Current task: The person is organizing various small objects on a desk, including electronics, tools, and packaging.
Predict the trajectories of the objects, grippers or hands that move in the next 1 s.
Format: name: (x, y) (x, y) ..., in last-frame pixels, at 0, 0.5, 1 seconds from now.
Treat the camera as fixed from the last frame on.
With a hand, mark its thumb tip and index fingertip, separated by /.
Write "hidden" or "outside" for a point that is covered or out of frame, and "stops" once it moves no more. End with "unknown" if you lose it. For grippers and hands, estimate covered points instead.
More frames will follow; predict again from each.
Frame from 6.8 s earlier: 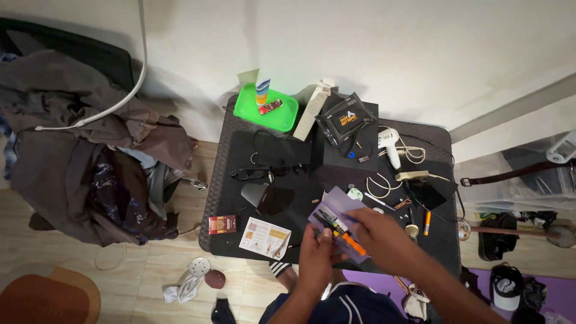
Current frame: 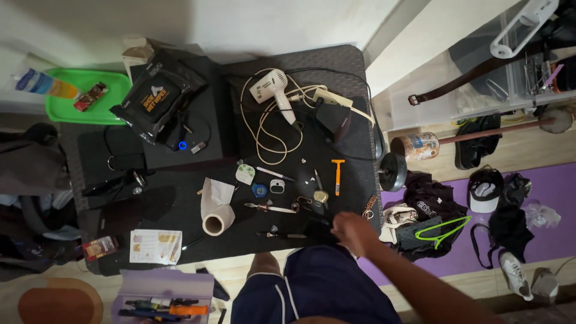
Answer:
dark rectangular wallet case: (320, 229) (337, 231) hidden
right hand: (335, 233)/(340, 227) (345, 226)/(345, 217) (295, 213)/(292, 204)

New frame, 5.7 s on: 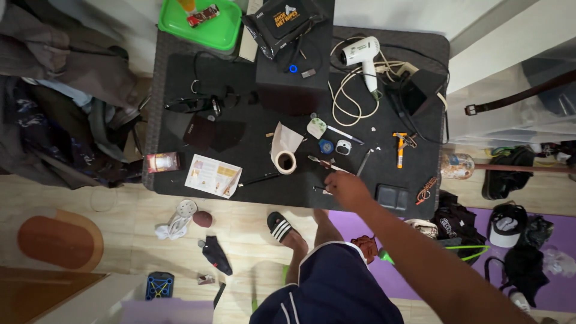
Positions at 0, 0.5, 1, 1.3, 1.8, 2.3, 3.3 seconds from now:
purple pencil case: hidden hidden (183, 291) (224, 254) (222, 248) (228, 250) (229, 253)
black marker pen: (323, 191) (323, 191) (319, 187) (224, 260) (166, 291) (164, 296) (166, 299)
right hand: (330, 190)/(328, 183) (359, 176)/(350, 178) (329, 197)/(332, 196) (265, 249)/(271, 244) (230, 276)/(245, 268) (235, 274)/(252, 264) (240, 271)/(256, 264)

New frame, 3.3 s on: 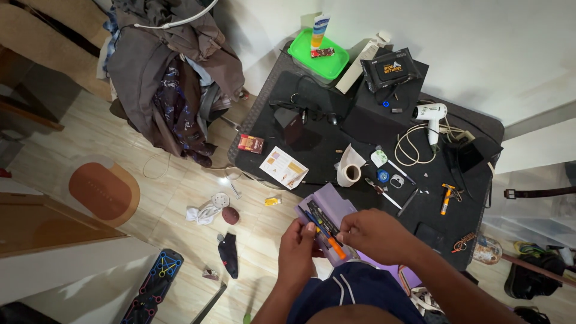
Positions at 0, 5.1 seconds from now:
purple pencil case: (328, 223) (269, 316)
left hand: (311, 223)/(319, 222) (253, 316)/(246, 310)
right hand: (339, 237)/(348, 239) (383, 210)/(384, 195)

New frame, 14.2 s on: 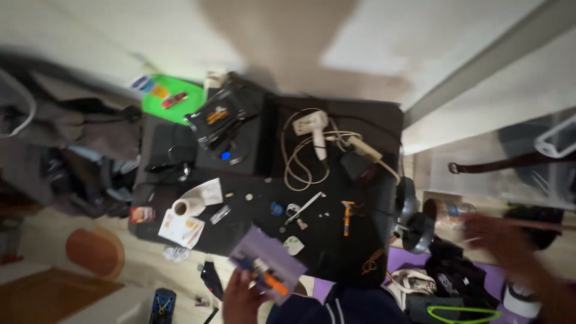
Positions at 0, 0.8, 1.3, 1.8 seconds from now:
purple pencil case: (267, 264) (228, 266) hidden hidden
left hand: (246, 279)/(248, 271) (205, 267)/(215, 259) unknown
right hand: (479, 250)/(461, 220) (246, 236)/(248, 230) (263, 172)/(275, 169) (245, 191)/(251, 190)

